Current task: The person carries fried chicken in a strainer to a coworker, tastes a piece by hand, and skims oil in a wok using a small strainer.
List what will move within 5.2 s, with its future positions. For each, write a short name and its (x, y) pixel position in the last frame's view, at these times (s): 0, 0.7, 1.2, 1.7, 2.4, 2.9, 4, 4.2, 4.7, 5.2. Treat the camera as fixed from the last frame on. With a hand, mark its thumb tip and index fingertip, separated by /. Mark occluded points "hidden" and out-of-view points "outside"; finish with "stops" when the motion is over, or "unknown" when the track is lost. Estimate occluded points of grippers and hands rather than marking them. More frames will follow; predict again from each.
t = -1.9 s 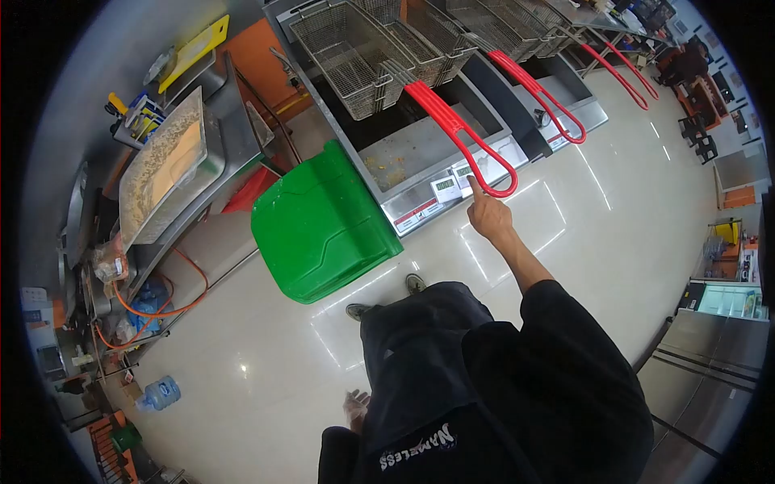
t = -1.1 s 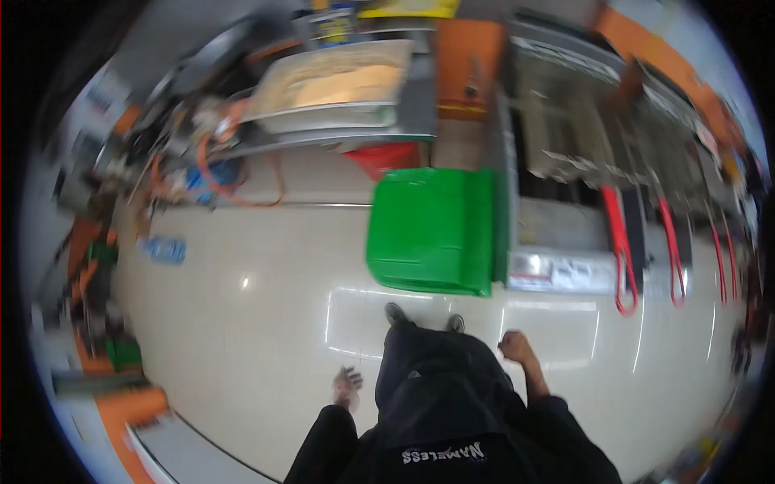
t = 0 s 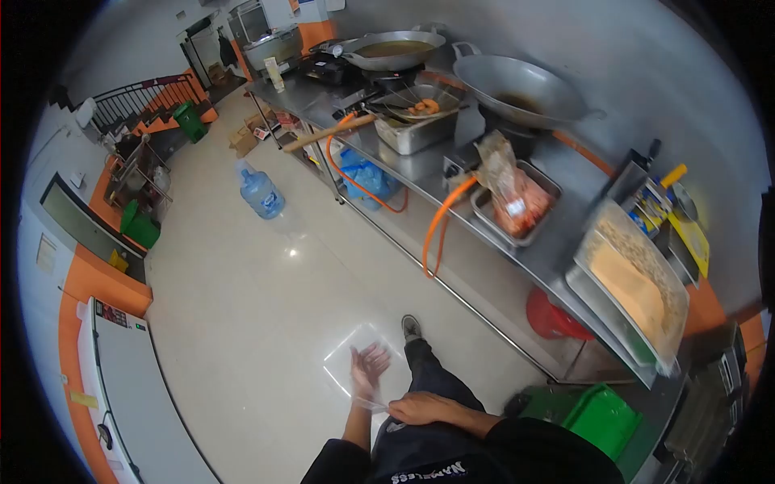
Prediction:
fried chicken pieces: (423, 108) (421, 103) (413, 102) (417, 91) (415, 96) stops
left hand: (351, 349)/(374, 345) (263, 309)/(274, 317) (235, 224)/(242, 234) (244, 233)/(252, 244) (252, 218)/(258, 229) (264, 217)/(270, 229) (283, 180)/(284, 190) (279, 174)/(280, 185) (283, 168)/(284, 179) (284, 170)/(285, 180)
right hand: (389, 409)/(396, 407) (342, 126)/(341, 130) (338, 123)/(338, 127) (340, 120)/(340, 124) (342, 120)/(342, 125) (346, 122)/(346, 127) (330, 115)/(336, 120) stops

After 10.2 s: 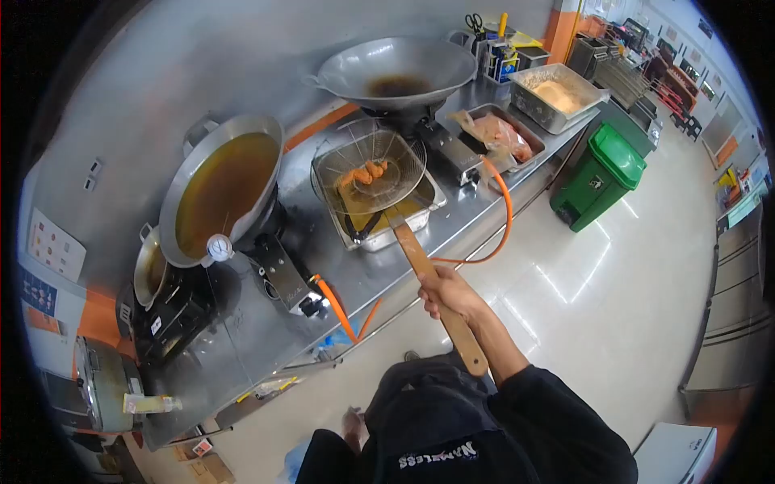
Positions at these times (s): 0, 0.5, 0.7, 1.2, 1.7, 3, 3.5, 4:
large wire strainer with wooden handle: (397, 221) (399, 223) (412, 233) (606, 257) (703, 273) hidden (712, 150) (699, 117)
fried chicken pieces: (364, 174) (373, 170) (383, 185) (587, 182) (706, 236) hidden (711, 143) (697, 111)
left hand: (353, 409)/(361, 410) (361, 412)/(362, 414) (354, 402)/(366, 404) (422, 355)/(429, 364) (539, 319)/(538, 330) unknown
right hand: (420, 274)/(419, 278) (425, 273)/(421, 274) (453, 292)/(444, 292) (638, 326)/(623, 320) (706, 309)/(699, 306) unknown

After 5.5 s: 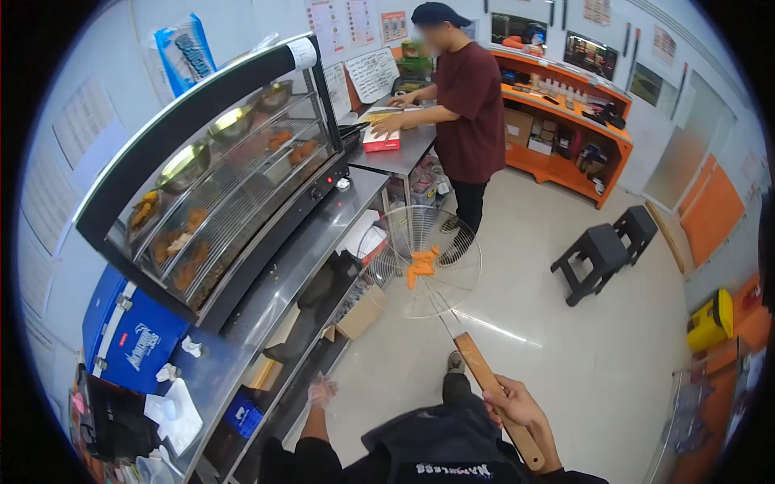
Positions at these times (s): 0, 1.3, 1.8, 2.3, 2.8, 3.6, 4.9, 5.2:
large wire strainer with wooden handle: (451, 323) (369, 109) (366, 114) stops
fried chicken pieces: (421, 265) (345, 118) (342, 126) (343, 124) (343, 128) stops
left hand: (320, 374)/(329, 375) (363, 289)/(371, 298) (373, 274)/(380, 286) (365, 270)/(378, 279) stops
right hand: (484, 396)/(479, 385) (389, 122)/(387, 127) (386, 125)/(383, 130) (386, 124)/(382, 128) (386, 125)/(383, 130) stops

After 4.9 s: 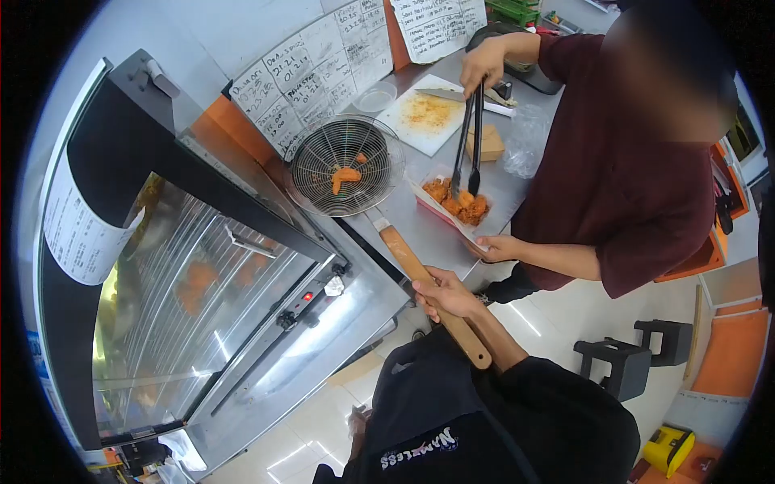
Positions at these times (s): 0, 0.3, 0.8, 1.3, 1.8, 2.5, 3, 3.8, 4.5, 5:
large wire strainer with wooden handle: (379, 221) (382, 221) (383, 221) (383, 223) (384, 222) (394, 240) (442, 299) outside outside hidden
fried chicken pieces: (346, 177) (348, 175) (348, 176) (353, 178) (358, 158) (457, 182) (457, 182) hidden hidden hidden
left hand: (352, 404)/(365, 405) (347, 404)/(362, 404) (350, 403)/(365, 404) (350, 401)/(364, 402) (349, 400)/(365, 400) (352, 401)/(366, 404) (355, 411)/(369, 413) outside outside outside
right hand: (415, 285)/(409, 280) (417, 285)/(411, 282) (419, 285)/(412, 280) (419, 286)/(412, 280) (419, 287)/(413, 281) (439, 314)/(432, 304) (489, 395)/(481, 372) outside outside unknown

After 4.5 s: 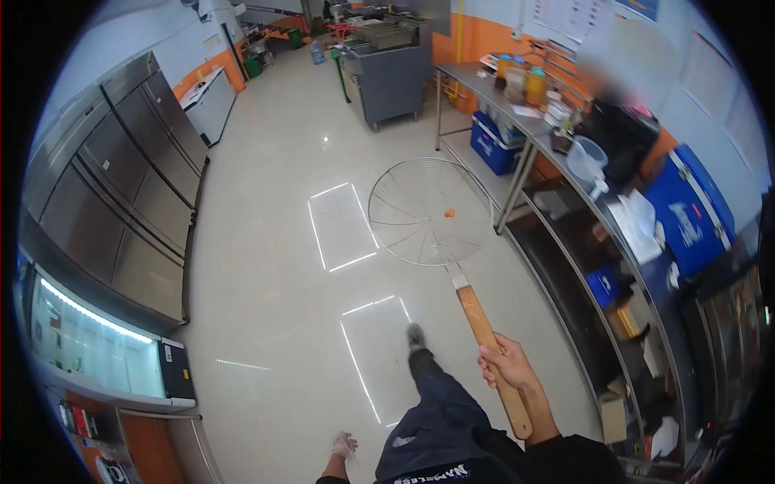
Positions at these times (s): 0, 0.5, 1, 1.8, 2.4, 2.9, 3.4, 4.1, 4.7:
large wire strainer with wooden handle: (458, 278) (311, 130) (284, 91) (285, 56) (305, 35) (318, 19) (336, 14) (344, 16) (344, 16)
left hand: (352, 426)/(362, 430) (276, 329)/(287, 332) (239, 191)/(245, 193) (253, 121)/(257, 123) (270, 78)/(272, 80) (280, 64)/(282, 66) (299, 43)/(301, 44) (315, 36)/(316, 39) (311, 40)/(311, 43)
right hand: (501, 336)/(496, 335) (311, 139)/(314, 142) (281, 91)/(283, 94) (281, 56)/(282, 57) (299, 35)/(300, 37) (312, 20)/(313, 21) (328, 15)/(329, 15) (341, 9)/(343, 8) (354, 13)/(355, 13)

